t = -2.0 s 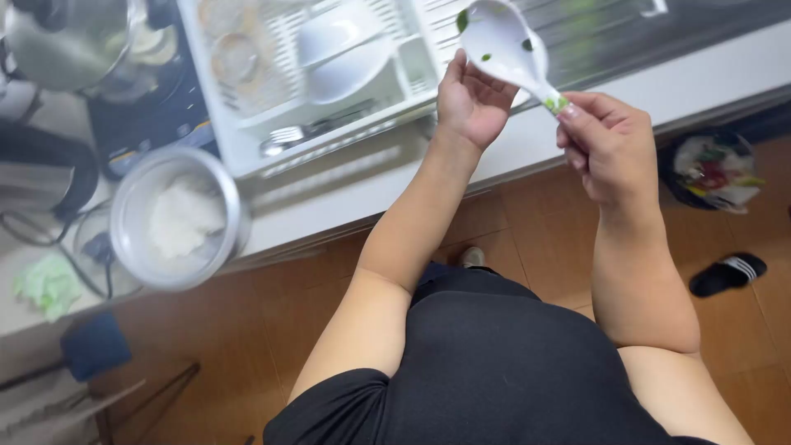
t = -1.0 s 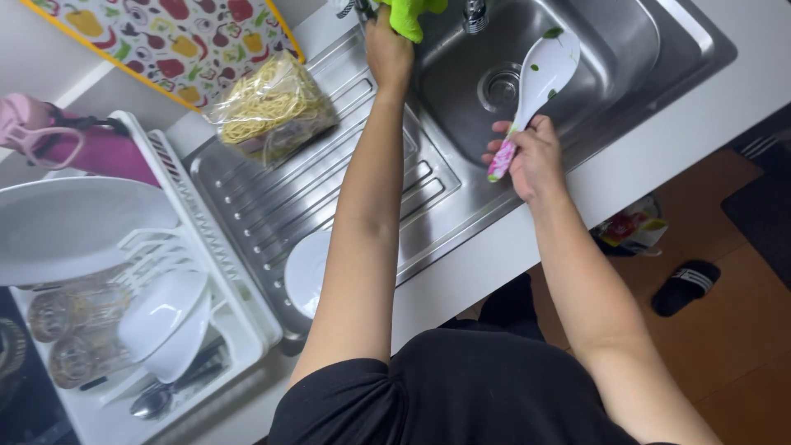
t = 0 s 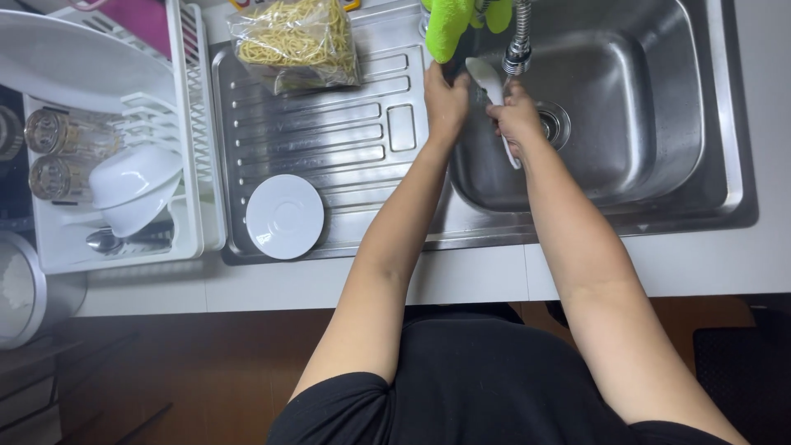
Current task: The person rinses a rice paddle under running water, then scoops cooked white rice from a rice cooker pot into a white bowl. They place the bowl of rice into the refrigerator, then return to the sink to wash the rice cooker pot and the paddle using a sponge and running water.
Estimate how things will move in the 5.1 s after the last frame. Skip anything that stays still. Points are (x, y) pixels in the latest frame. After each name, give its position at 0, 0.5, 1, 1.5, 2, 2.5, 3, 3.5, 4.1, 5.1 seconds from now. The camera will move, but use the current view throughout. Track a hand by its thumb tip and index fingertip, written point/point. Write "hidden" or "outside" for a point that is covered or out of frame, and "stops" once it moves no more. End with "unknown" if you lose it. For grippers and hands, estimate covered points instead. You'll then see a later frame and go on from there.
white rice paddle with pink floral handle: (494, 99) (511, 110) (521, 139) (502, 135) (495, 122) (493, 129) (502, 125) (492, 134) (495, 131) (499, 111)
left hand: (463, 73)/(447, 54) (503, 98)/(502, 105) (505, 112)/(502, 96) (496, 109)/(480, 89) (489, 117)/(484, 81) (475, 79)/(476, 71) (493, 99)/(497, 98) (473, 84)/(475, 77) (483, 85)/(481, 70) (486, 87)/(490, 90)
right hand: (486, 106)/(494, 81) (502, 126)/(522, 98) (527, 140)/(515, 150) (500, 139)/(495, 146) (491, 107)/(496, 96) (479, 110)/(477, 120) (502, 136)/(508, 102) (483, 116)/(483, 95) (488, 90)/(477, 118) (499, 95)/(514, 108)

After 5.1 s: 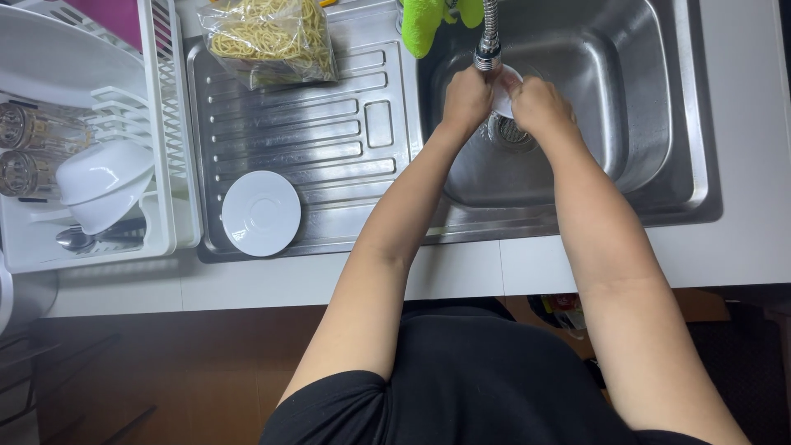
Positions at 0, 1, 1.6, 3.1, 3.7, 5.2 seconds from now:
white rice paddle with pink floral handle: (506, 96) (499, 96) (624, 50) (566, 116) (553, 99) (81, 196)
left hand: (493, 72)/(496, 74) (437, 24)/(436, 19) (435, 47)/(423, 37) (504, 132)/(495, 119) (482, 157)/(471, 146) (77, 240)/(69, 233)
right hand: (507, 79)/(521, 93) (503, 112)/(507, 84) (599, 52)/(612, 35) (601, 127)/(588, 106) (527, 113)/(513, 89) (117, 211)/(110, 197)

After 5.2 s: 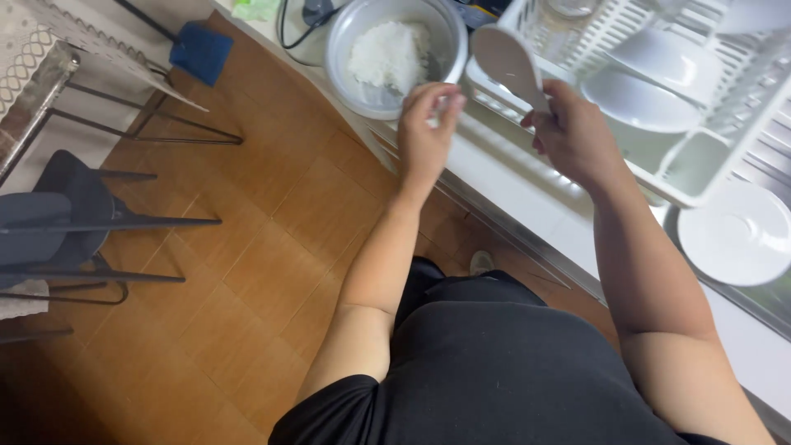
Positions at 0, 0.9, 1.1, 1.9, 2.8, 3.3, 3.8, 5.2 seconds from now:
white rice paddle with pink floral handle: (517, 72) (476, 77) (473, 74) (463, 70) (728, 145) outside outside outside
metal rice cooker pot: (397, 52) (449, 44) (447, 47) (445, 42) (764, 113) outside outside outside
shallow white bowl: (734, 232) (734, 232) (734, 232) (734, 232) (734, 232) (734, 232) (734, 232) (787, 142)
cooked white rice: (389, 56) (389, 56) outside (386, 0) hidden hidden outside outside
left hand: (462, 103)/(456, 90) (416, 30)/(412, 3) (413, 34)/(410, 7) (410, 21)/(412, 19) unknown
right hand: (535, 115)/(532, 93) (504, 63)/(507, 73) (504, 71)/(507, 79) (456, 70)/(471, 73) outside outside outside outside

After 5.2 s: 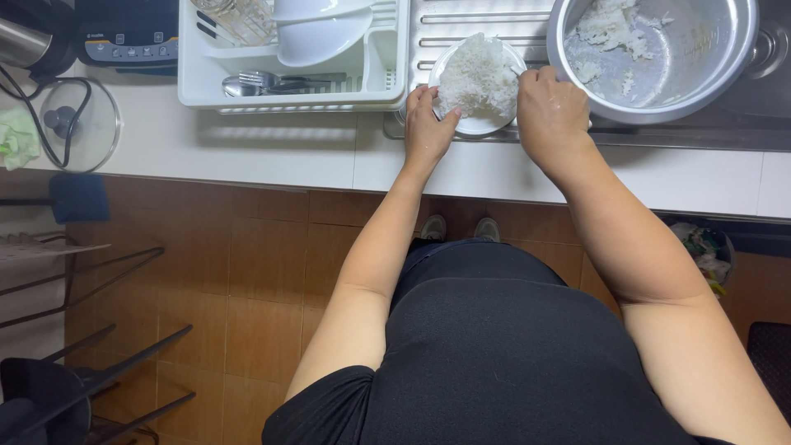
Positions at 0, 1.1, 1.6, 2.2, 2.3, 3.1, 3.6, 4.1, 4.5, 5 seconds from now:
white rice paddle with pink floral handle: (513, 72) (501, 55) (671, 21) (663, 1) (641, 0) (646, 46) (654, 52) (616, 71) (650, 30) (655, 31)
metal rice cooker pot: (651, 40) (651, 40) (651, 40) (658, 24) (658, 20) (676, 29) (685, 39) (693, 39) (688, 18) (693, 20)
shallow white bowl: (477, 87) (484, 82) (498, 73) stops
cooked white rice: (477, 78) (479, 76) (530, 51) stops
left hand: (457, 113)/(436, 89) (465, 101)/(437, 80) (522, 91)/(500, 45) (584, 56)/(560, 16) (584, 55)/(558, 15) (583, 58)/(574, 2) (580, 64)/(580, 9) (587, 56)/(574, 23) (590, 27)/(572, 6) (539, 23)/(536, 7)
right hand: (538, 109)/(537, 91) (526, 120)/(529, 75) (693, 86)/(684, 59) (676, 44)/(679, 42) (663, 47)/(665, 42) (680, 90)/(686, 78) (692, 96)/(689, 87) (632, 99)/(627, 109) (651, 59)/(648, 70) (661, 53)/(654, 70)

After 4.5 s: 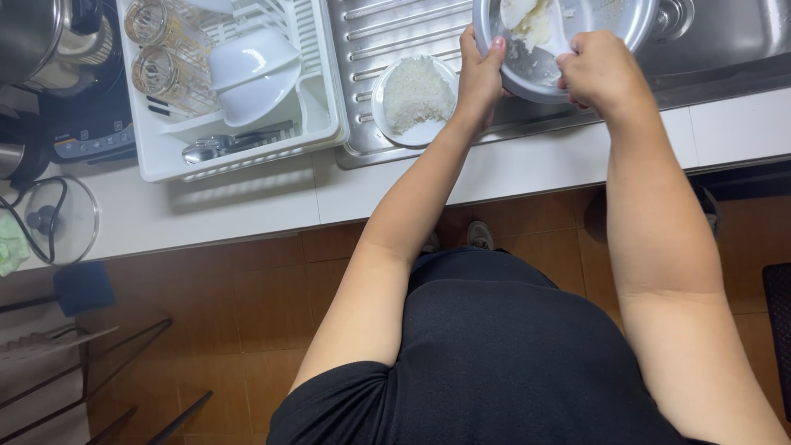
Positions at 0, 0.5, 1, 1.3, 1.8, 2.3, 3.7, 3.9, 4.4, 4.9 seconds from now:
white rice paddle with pink floral handle: (551, 32) (551, 31) (450, 77) (458, 72) (456, 71) (429, 75) (418, 85) (425, 78) (449, 76) (465, 71)
metal rice cooker pot: (565, 22) (540, 28) stops
shallow white bowl: (415, 101) (415, 101) (419, 99) (426, 95) (433, 93) (431, 90) (429, 97) (430, 97) (434, 98) (437, 96)
left hand: (500, 40)/(483, 23) (457, 44)/(453, 29) (431, 121)/(401, 35) (429, 102)/(401, 29) (413, 89)/(393, 38) (427, 98)/(410, 88) (417, 119)/(411, 119) (419, 112)/(416, 108) (428, 111)/(425, 104) (389, 106)/(384, 91)
right hand: (559, 58)/(561, 67) (558, 54)/(559, 69) (492, 97)/(498, 99) (497, 99)/(504, 100) (492, 105)/(497, 101) (484, 132)/(480, 95) (475, 127)/(467, 95) (478, 122)/(472, 89) (493, 121)/(485, 96) (487, 112)/(491, 100)

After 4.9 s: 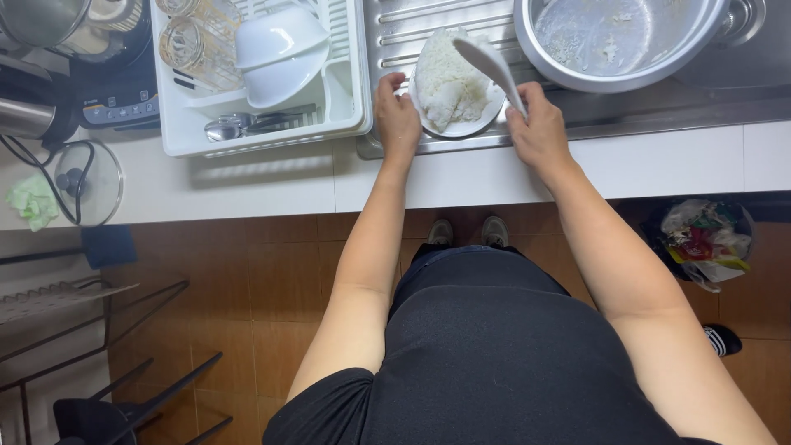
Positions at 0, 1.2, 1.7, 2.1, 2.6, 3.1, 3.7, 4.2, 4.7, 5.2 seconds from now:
white rice paddle with pink floral handle: (494, 69) (582, 10) (546, 33) (430, 70) stops
shallow white bowl: (459, 89) (461, 89) (489, 101) (526, 155) (584, 245) (752, 275) outside outside outside (751, 187)
cooked white rice: (452, 80) (449, 84) (483, 97) (525, 156) (601, 257) outside outside outside outside outside
left hand: (408, 95)/(404, 79) (417, 111)/(400, 86) (442, 123)/(427, 96) (471, 161)/(468, 127) (526, 235)/(545, 200) (689, 268)/(703, 234) (780, 210)/(778, 178) (787, 194)/(775, 163) (766, 199)/(756, 167) (707, 209)/(697, 175)
right hand: (509, 108)/(514, 96) (607, 47)/(615, 18) (585, 55)/(579, 47) (610, 138)/(597, 130) (651, 266)/(640, 252) outside outside outside outside outside

